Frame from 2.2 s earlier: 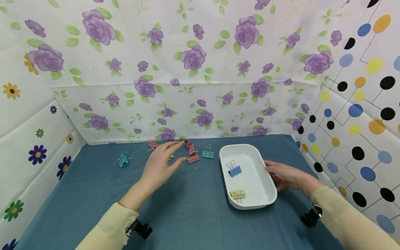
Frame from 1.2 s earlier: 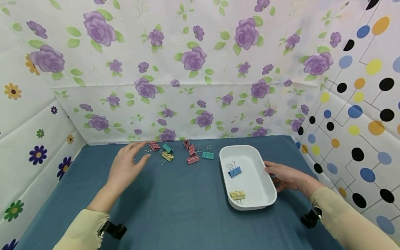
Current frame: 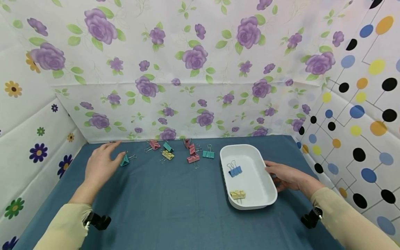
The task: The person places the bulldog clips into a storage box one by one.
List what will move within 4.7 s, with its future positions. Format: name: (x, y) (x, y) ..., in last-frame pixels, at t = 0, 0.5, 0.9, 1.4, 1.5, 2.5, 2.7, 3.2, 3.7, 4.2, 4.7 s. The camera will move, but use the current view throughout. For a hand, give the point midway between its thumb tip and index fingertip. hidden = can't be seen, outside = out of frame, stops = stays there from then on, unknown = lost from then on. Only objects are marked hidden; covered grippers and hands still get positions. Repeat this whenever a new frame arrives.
left hand: (124, 146) (123, 149) (123, 152) (123, 154) (123, 154) (125, 154) (125, 154) (126, 155) (125, 156) (123, 158) (120, 160)

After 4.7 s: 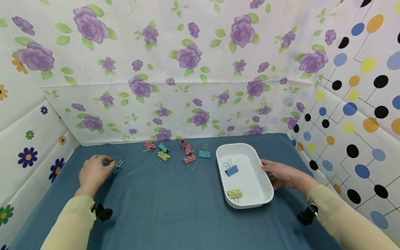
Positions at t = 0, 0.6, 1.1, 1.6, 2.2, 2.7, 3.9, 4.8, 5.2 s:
teal binder clip: (116, 169) (116, 167) (118, 164) (122, 158) (132, 154) (141, 153) (165, 155) (186, 159) (192, 160)
left hand: (114, 162) (113, 160) (114, 157) (118, 154) (128, 150) (137, 148) (162, 150) (181, 153) (188, 154)

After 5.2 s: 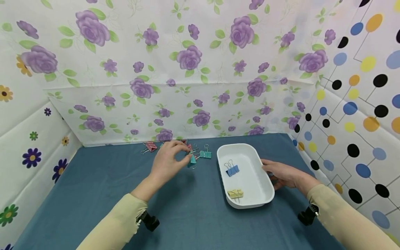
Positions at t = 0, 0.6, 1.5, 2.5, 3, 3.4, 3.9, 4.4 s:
teal binder clip: (193, 160) (202, 161) (218, 165) (233, 173) (234, 178) (231, 184) stops
left hand: (189, 154) (199, 154) (215, 157) (231, 165) (233, 169) (234, 168) (231, 165) (227, 161)

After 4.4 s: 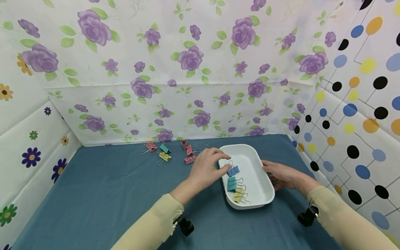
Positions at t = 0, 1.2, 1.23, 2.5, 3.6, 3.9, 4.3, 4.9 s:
left hand: (228, 162) (209, 152) (208, 152) (177, 145) (158, 142) (156, 144) (155, 147) (157, 153)

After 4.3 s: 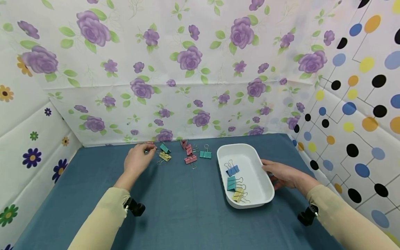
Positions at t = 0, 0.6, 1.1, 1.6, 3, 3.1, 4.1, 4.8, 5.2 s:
left hand: (154, 147) (157, 153) (159, 154) (161, 155) (159, 158) (159, 158) (158, 158) (161, 155) (162, 154)

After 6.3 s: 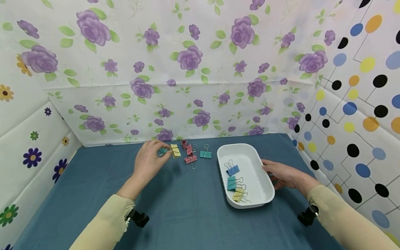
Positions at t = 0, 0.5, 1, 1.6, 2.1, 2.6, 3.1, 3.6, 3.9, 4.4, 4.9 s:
yellow binder clip: (176, 150) (179, 149) (184, 147) (193, 147) (205, 147) (214, 149) (221, 151) (227, 153) (229, 154) (232, 157) (235, 160)
left hand: (170, 151) (173, 149) (177, 148) (186, 147) (197, 147) (207, 148) (213, 150) (219, 151) (221, 152) (225, 155) (227, 157)

